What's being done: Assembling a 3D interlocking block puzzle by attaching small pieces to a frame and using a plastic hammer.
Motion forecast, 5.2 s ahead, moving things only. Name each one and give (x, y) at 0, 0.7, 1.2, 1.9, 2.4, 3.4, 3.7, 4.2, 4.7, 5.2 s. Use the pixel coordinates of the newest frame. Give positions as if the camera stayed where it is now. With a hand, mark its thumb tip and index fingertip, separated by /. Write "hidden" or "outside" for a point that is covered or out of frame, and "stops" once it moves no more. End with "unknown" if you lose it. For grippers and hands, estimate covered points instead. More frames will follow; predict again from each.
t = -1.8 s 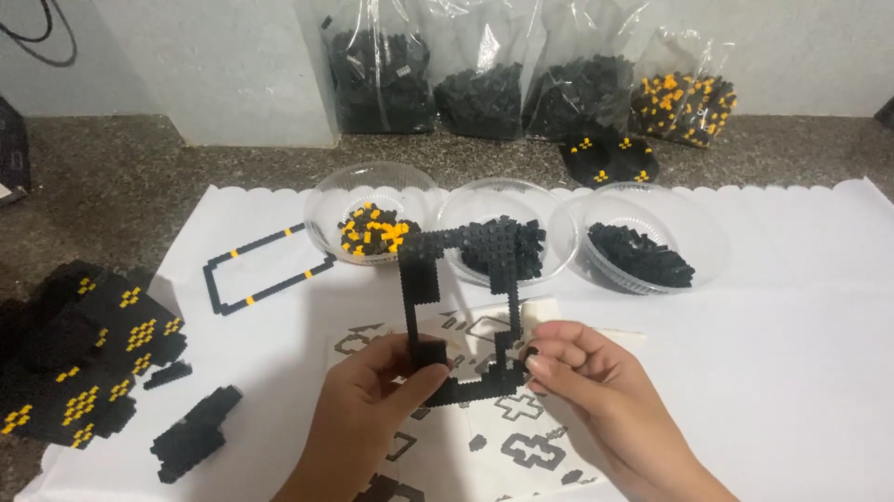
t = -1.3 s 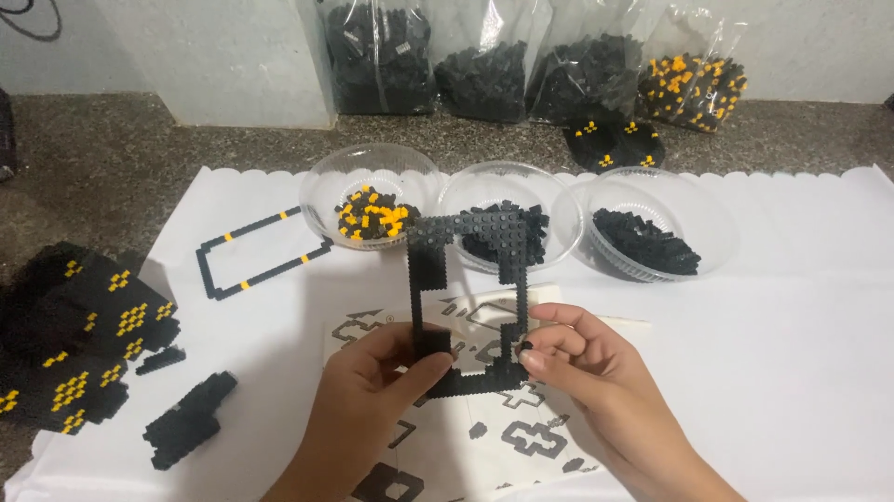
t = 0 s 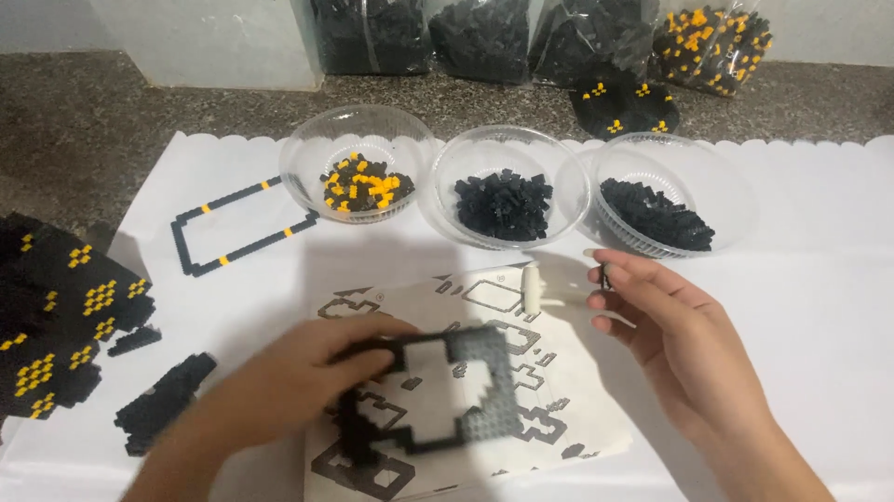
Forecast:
black block frame: (430, 395) (452, 371) (461, 403) (449, 404) (439, 406) (440, 399) (439, 400) (440, 401) (425, 376) (427, 396)
white plastic hammer: (550, 293) (550, 293) (550, 293) (550, 293) (550, 293) (495, 442) (494, 445) (498, 409) (686, 169) (555, 295)
left hand: (388, 359)/(418, 337) (450, 464)/(463, 451) (423, 421)/(446, 415) (389, 455)/(416, 432) (378, 414)/(386, 409) (376, 397)/(381, 394) (374, 395)/(379, 393) (376, 399)/(381, 395) (362, 393)/(367, 390) (391, 421)/(385, 421)
right hand: (616, 276)/(591, 259) (461, 457)/(491, 435) (535, 355)/(533, 342) (485, 460)/(467, 428) (599, 331)/(601, 295) (582, 415)/(571, 444) (582, 417)/(552, 427) (588, 395)/(563, 404) (690, 277)/(661, 249) (615, 334)/(589, 362)

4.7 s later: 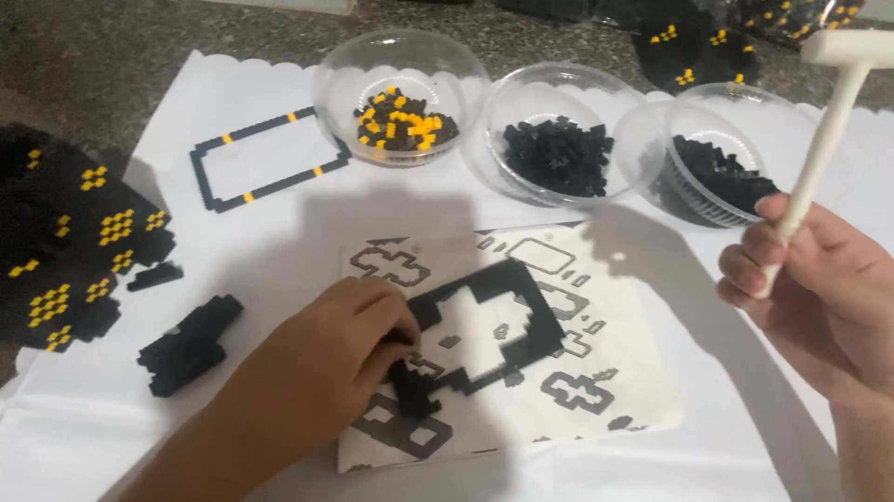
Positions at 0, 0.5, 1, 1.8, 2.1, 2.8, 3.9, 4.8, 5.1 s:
black block frame: (472, 335) (474, 356) (471, 358) (474, 348) (465, 335) (531, 325) (526, 334) stops
white plastic hammer: (838, 112) (627, 257) (559, 396) (679, 266) (673, 252) (679, 261) stops
left hand: (403, 348)/(409, 345) (435, 379)/(429, 379) (427, 354)/(429, 345) (457, 373)/(456, 361) (432, 355)/(447, 344) (461, 361)/(473, 346) (462, 367)/(496, 352) stops
right hand: (792, 247)/(762, 212) (686, 305)/(649, 333) (636, 385)/(595, 412) (762, 285)/(744, 272) (723, 276)/(704, 252) (553, 390)/(536, 324) (543, 402)/(540, 358) (544, 403)/(529, 341) (545, 402)/(530, 343)

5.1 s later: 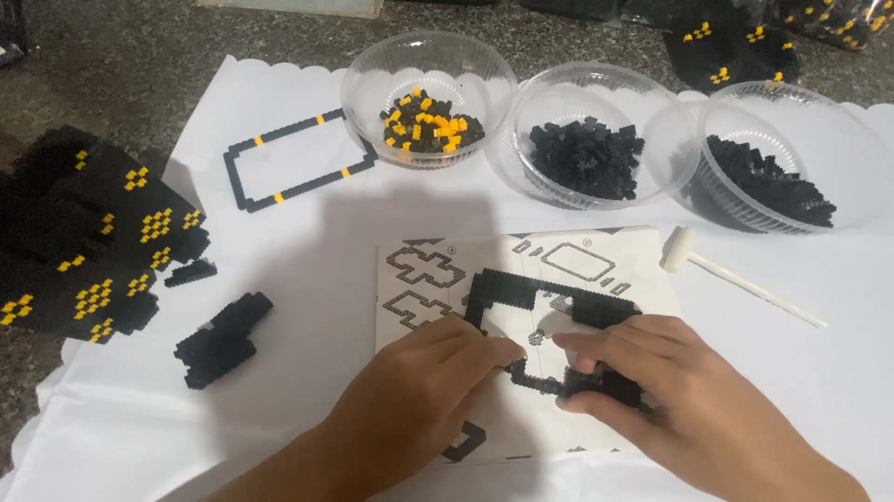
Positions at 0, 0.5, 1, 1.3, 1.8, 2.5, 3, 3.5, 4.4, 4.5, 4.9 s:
black block frame: (552, 337) (554, 337) (525, 334) (511, 339) (490, 334) stops
white plastic hammer: (711, 268) (711, 268) (711, 268) (709, 269) (626, 309) (589, 349) (587, 367) (587, 354) (597, 363) (605, 348) (588, 358)
left hand: (483, 368)/(516, 355) (480, 372)/(518, 353) (493, 371)/(522, 347) (450, 402)/(478, 331) (503, 426)/(503, 286) (496, 425)/(483, 262) stops
right hand: (570, 408)/(555, 348) (569, 408)/(556, 348) (621, 340)/(605, 298) (742, 306)/(741, 287) (679, 335)/(640, 336) (646, 367)/(593, 349) (648, 364)/(612, 347) (648, 352)/(613, 338) (658, 354)/(619, 311) (661, 349)/(622, 306) (648, 355)/(625, 333)

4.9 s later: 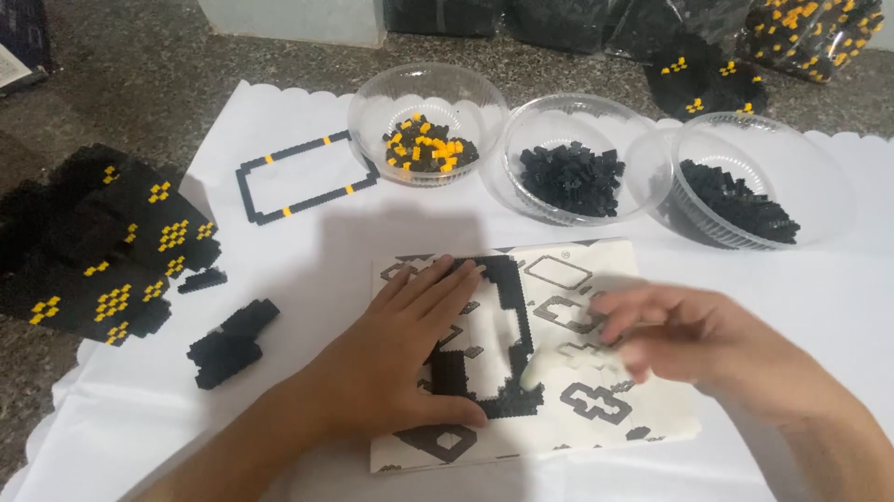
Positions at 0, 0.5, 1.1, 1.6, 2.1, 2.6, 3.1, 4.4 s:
black block frame: (482, 339) (483, 339) (482, 339) (482, 340) (481, 339) (482, 342) (483, 342) (506, 379)
white plastic hammer: (573, 363) (575, 366) (582, 361) (582, 369) (574, 363) (585, 393) (560, 372) (589, 279)
left hand: (487, 424)/(478, 274) (485, 424)/(479, 276) (485, 423)/(479, 276) (485, 424)/(479, 275) (486, 426)/(479, 275) (481, 444)/(477, 274) (477, 452)/(476, 273) (478, 350)/(477, 262)
right hand: (628, 360)/(607, 340) (625, 358)/(597, 320) (636, 347)/(607, 318) (637, 360)/(604, 318) (630, 345)/(600, 309) (638, 355)/(612, 338) (615, 355)/(605, 335) (586, 325)/(582, 288)

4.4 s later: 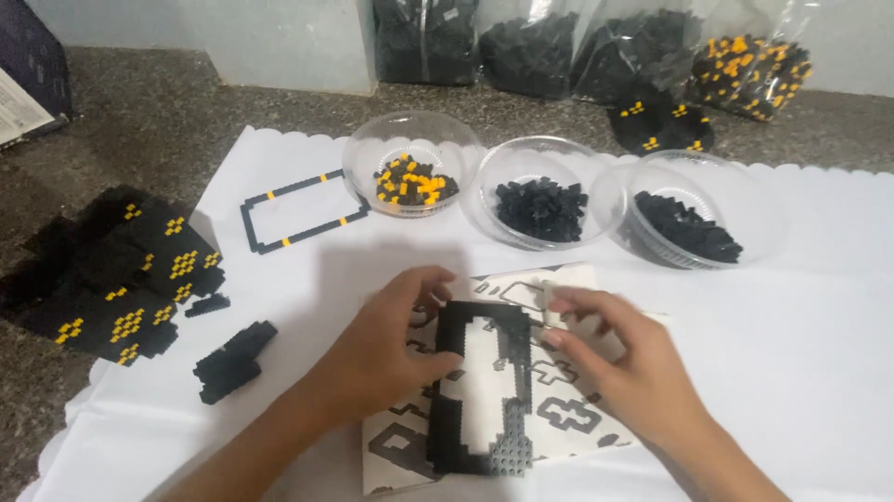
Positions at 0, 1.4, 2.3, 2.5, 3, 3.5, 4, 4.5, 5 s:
black block frame: (481, 388) (519, 406) (482, 393) stops
white plastic hammer: (553, 298) (553, 298) (573, 380) (589, 393) (580, 379) (565, 345) (559, 337) (580, 402) (588, 435)
left hand: (455, 362)/(455, 284) (507, 369)/(513, 311) (458, 335)/(463, 306) stops
right hand: (552, 339)/(548, 306) (577, 350)/(552, 320) (646, 376)/(618, 401) (654, 386)/(624, 411) (656, 381)/(624, 399) (651, 360)/(610, 368) (636, 353)/(595, 347) (648, 388)/(615, 394) (656, 405)/(613, 392)

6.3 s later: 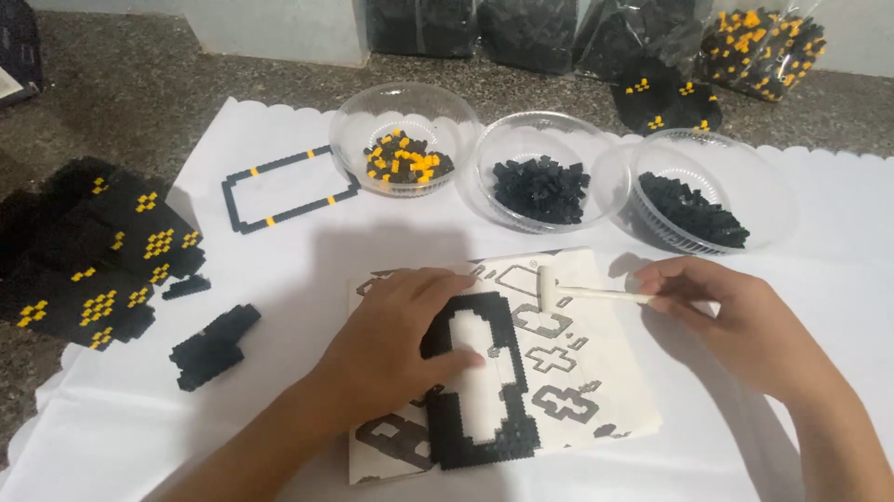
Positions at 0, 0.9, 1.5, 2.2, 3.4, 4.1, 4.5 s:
black block frame: (478, 379) (462, 407) (464, 407) (481, 427) hidden (468, 348) (490, 337)
left hand: (477, 356)/(472, 283) (447, 333)/(465, 301) (451, 331)/(475, 295) (455, 316)/(471, 303) (407, 316)/(407, 298) (466, 355)/(462, 307) (483, 348)/(493, 290)
right hand: (658, 306)/(643, 289) (615, 312)/(612, 287) (651, 307)/(623, 284) (620, 302)/(618, 283) (707, 188)/(689, 170) (719, 192)/(685, 202) (703, 184)/(681, 190)

